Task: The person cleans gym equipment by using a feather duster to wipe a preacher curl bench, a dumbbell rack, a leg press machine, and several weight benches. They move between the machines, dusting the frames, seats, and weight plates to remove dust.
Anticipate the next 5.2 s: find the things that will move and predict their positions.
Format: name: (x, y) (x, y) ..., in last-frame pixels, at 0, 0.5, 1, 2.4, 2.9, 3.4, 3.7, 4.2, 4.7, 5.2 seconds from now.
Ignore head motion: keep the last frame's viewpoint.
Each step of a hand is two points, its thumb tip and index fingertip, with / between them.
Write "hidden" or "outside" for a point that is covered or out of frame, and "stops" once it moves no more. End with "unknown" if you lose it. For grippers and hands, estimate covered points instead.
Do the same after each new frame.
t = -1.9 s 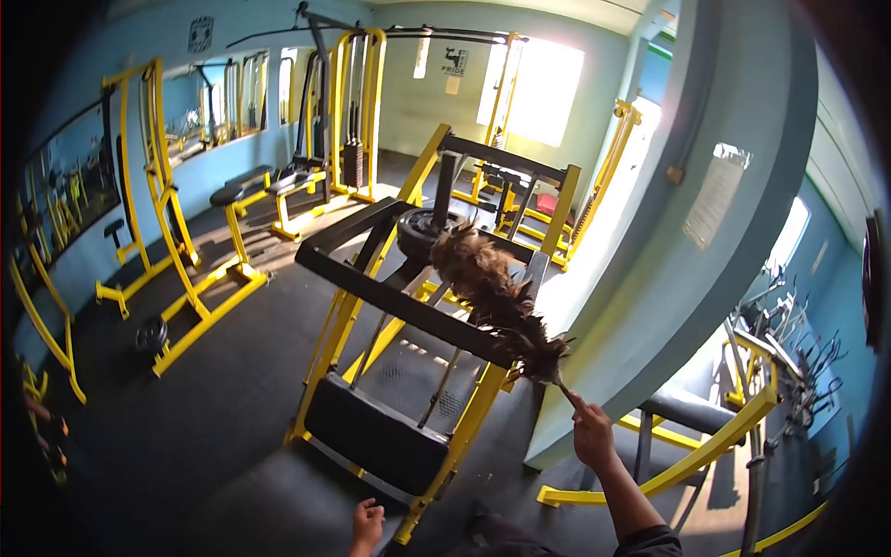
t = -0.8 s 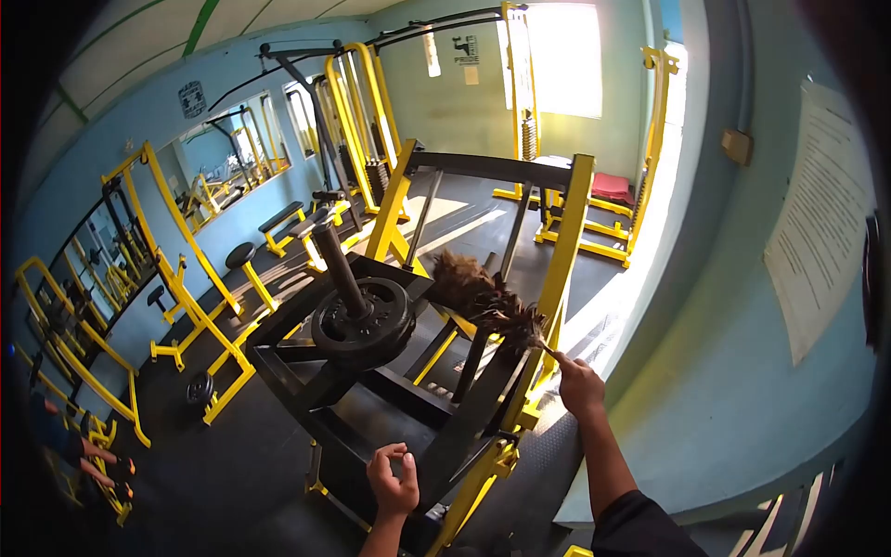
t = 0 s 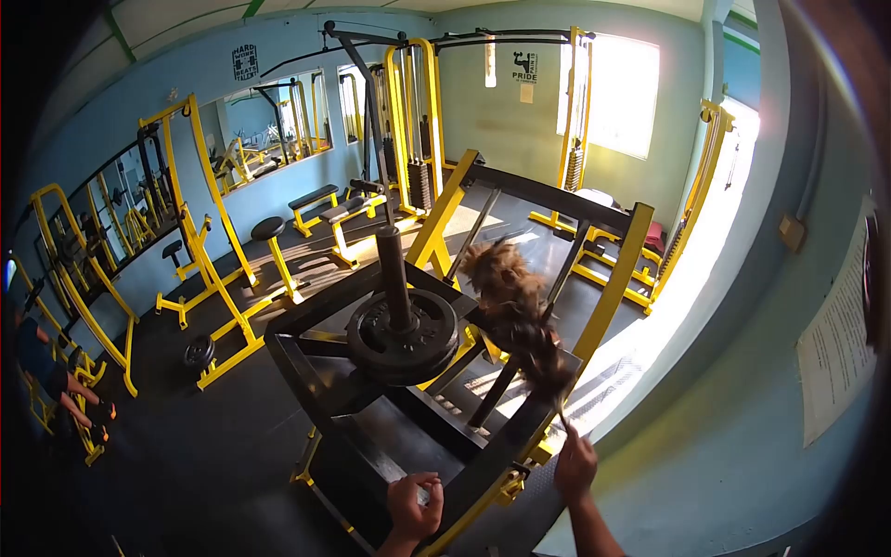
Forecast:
brown feather duster: (521, 320) (342, 437) (298, 331) (415, 156) (431, 256) (421, 304) (445, 298) (457, 381) (352, 317) (233, 445)
left hand: (437, 486)/(433, 479) (426, 491)/(400, 478) (387, 443)/(372, 432) (410, 433)/(395, 416) (400, 404)/(374, 374) (403, 403)/(376, 370) (404, 406)/(377, 372) (410, 409)/(367, 376) (398, 423)/(353, 392) outside
right hand: (567, 442)/(567, 425) (472, 489)/(455, 471) (367, 404)/(351, 375) (471, 279)/(467, 251) (479, 293)/(468, 283) (507, 361)/(497, 350) (514, 376)/(505, 361) (531, 485)/(528, 469) (425, 393)/(410, 371) (360, 542)/(344, 529)

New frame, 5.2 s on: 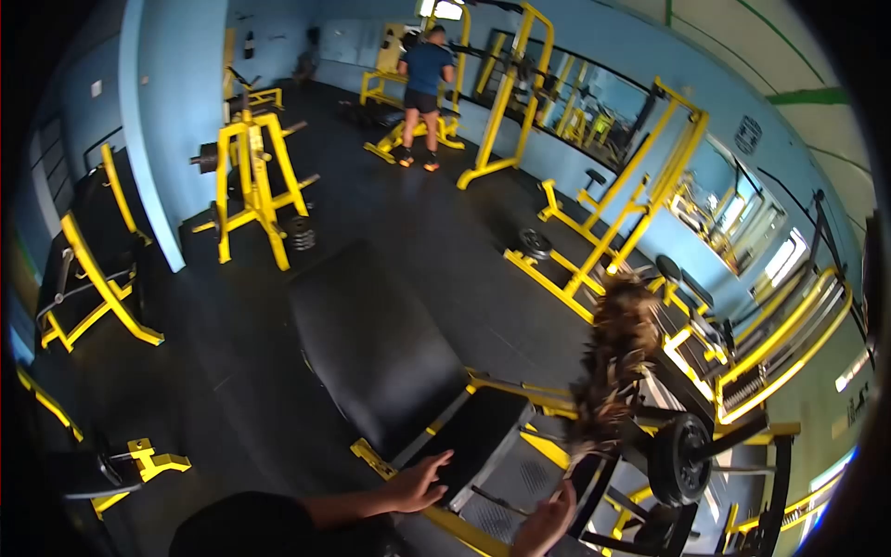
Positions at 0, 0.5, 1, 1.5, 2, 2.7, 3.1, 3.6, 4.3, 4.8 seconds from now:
brown feather duster: (610, 373) (344, 418) (298, 336) (311, 276) (359, 237) (389, 244) (452, 250) (496, 251) (572, 236) (568, 232)
left hand: (446, 491)/(448, 452) (262, 468)/(257, 449) (187, 407)/(184, 401) (220, 311)/(222, 303) (248, 238)/(251, 233) (349, 201)/(355, 200) (390, 196)/(394, 196) (459, 204)/(462, 204) (515, 215)/(513, 215) (530, 216)/(527, 217)
right hand: (544, 501)/(555, 486) (370, 489)/(373, 489) (284, 401)/(290, 410) (283, 317)/(285, 327) (319, 261)/(322, 266) (346, 244)/(347, 253) (411, 248)/(412, 255) (465, 244)/(464, 249) (563, 244)/(561, 248) (570, 239)/(569, 242)

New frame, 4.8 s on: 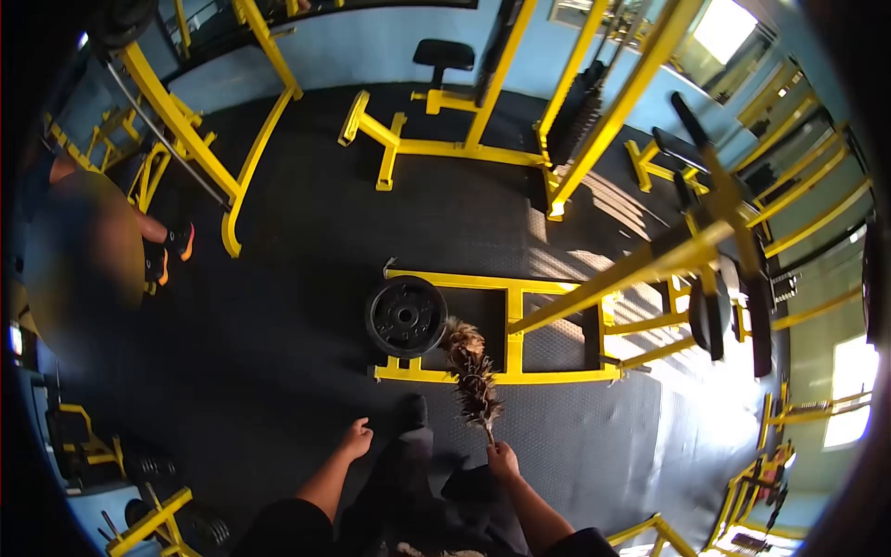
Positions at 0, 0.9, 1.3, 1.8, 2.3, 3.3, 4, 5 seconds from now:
brown feather duster: (475, 382) (437, 331) (546, 384) (688, 407) (724, 353) (754, 333) (769, 314) (736, 284)
left hand: (371, 430)/(366, 420) (411, 361)/(396, 351) (444, 395)/(433, 380) (591, 421)/(590, 399) (699, 384)/(690, 363) (728, 324)/(729, 308) (747, 325)/(743, 322) (720, 290)/(714, 285)
right hand: (492, 445)/(495, 444) (466, 380)/(462, 372) (554, 441)/(556, 441) (652, 484)/(661, 472) (701, 425)/(707, 409) (746, 381)/(747, 374) (769, 355)/(767, 351) (744, 316)/(741, 316)

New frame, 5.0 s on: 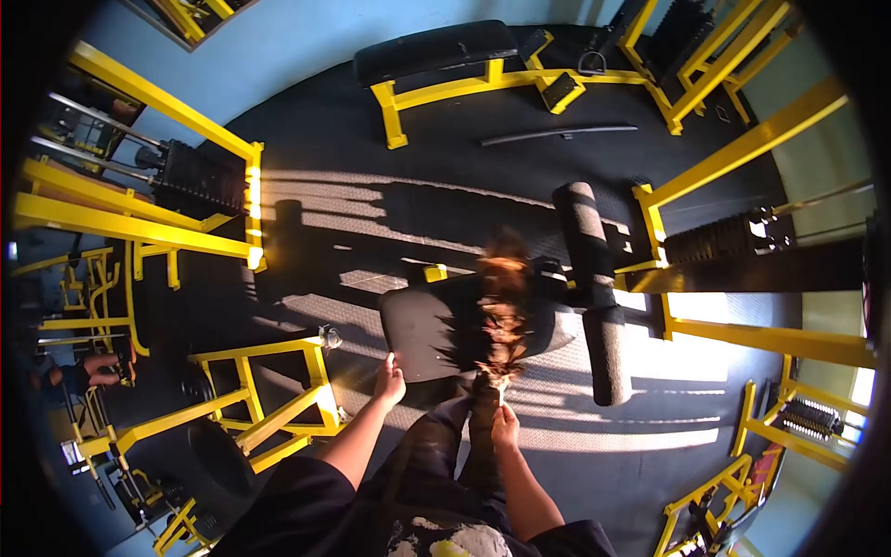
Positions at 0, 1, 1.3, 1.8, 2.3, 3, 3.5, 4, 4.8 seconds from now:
brown feather duster: (503, 320) (553, 326) (431, 386) (383, 241) (352, 119) (405, 49) (499, 34) (351, 99) (427, 436)
left hand: (398, 368)/(391, 353) (420, 374)/(405, 340) (386, 343)/(372, 311) (290, 241)/(293, 237) (246, 197)/(249, 195) (351, 91)/(347, 91) (363, 80)/(352, 84) (338, 95)/(343, 97) (416, 303)/(435, 301)
right hand: (494, 409)/(491, 404) (551, 412)/(549, 407) (503, 423)/(499, 415) (384, 314)/(395, 313) (356, 185)/(365, 183) (425, 81)/(427, 75) (475, 67)/(480, 65) (352, 141)/(356, 138) (332, 412)/(338, 412)

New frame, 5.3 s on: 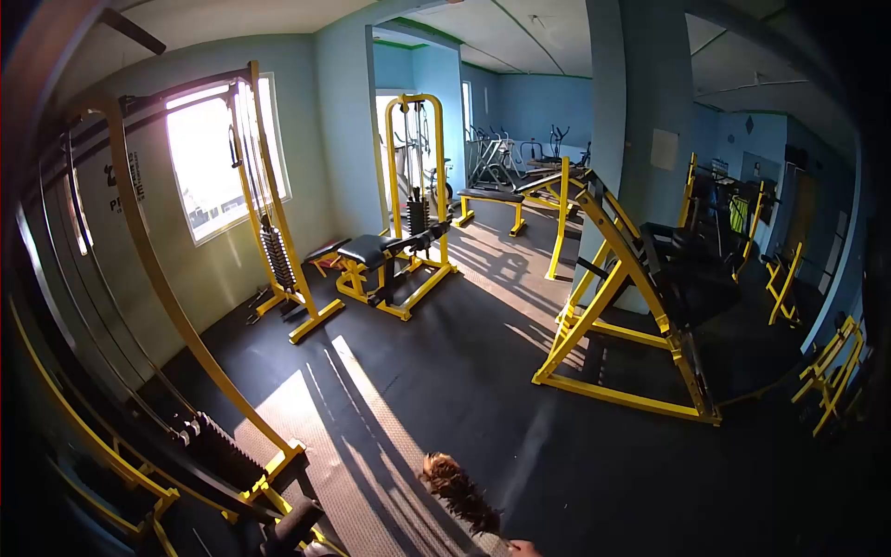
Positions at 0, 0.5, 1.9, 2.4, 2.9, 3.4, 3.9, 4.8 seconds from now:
brown feather duster: (429, 493) (444, 408) (357, 240) (377, 233) (357, 234) (354, 236) (394, 239) (372, 232)

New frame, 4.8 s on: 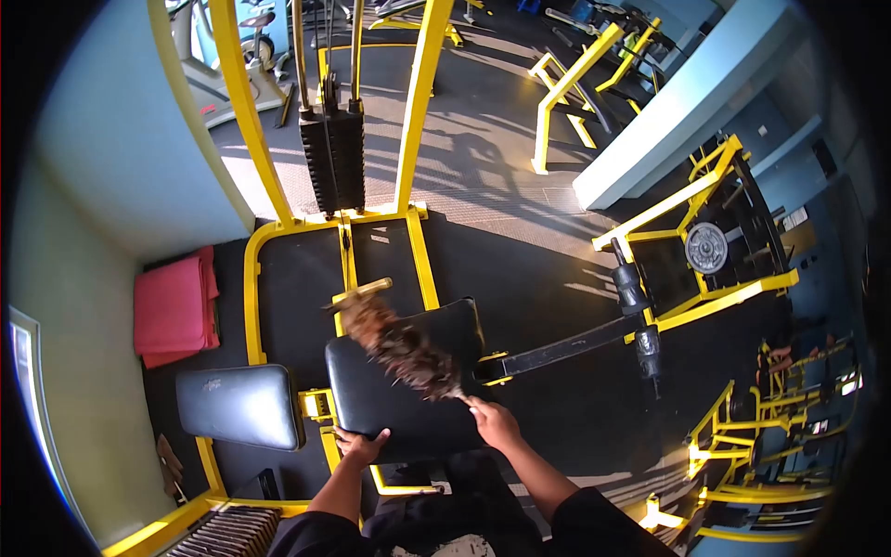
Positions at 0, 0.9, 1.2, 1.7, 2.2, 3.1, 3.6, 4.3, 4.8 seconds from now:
brown feather duster: (406, 354) (490, 329) (485, 326) (363, 443) (405, 470) (524, 448) (523, 454) (429, 465) (279, 449)
left hand: (389, 434)/(331, 429) (389, 434)/(332, 426) (391, 434)/(331, 426) (321, 434)/(345, 423) (322, 446)/(334, 439) (450, 456)/(446, 454) (419, 479)/(408, 474) (320, 479)/(326, 478) (258, 455)/(270, 443)
right hand: (474, 410)/(473, 399) (513, 375)/(501, 378) (500, 394)/(502, 386) (437, 479)/(446, 480) (479, 481)/(486, 482) (547, 494)/(542, 498) (556, 482)/(555, 487) (527, 464)/(537, 462) (363, 457)/(348, 444)

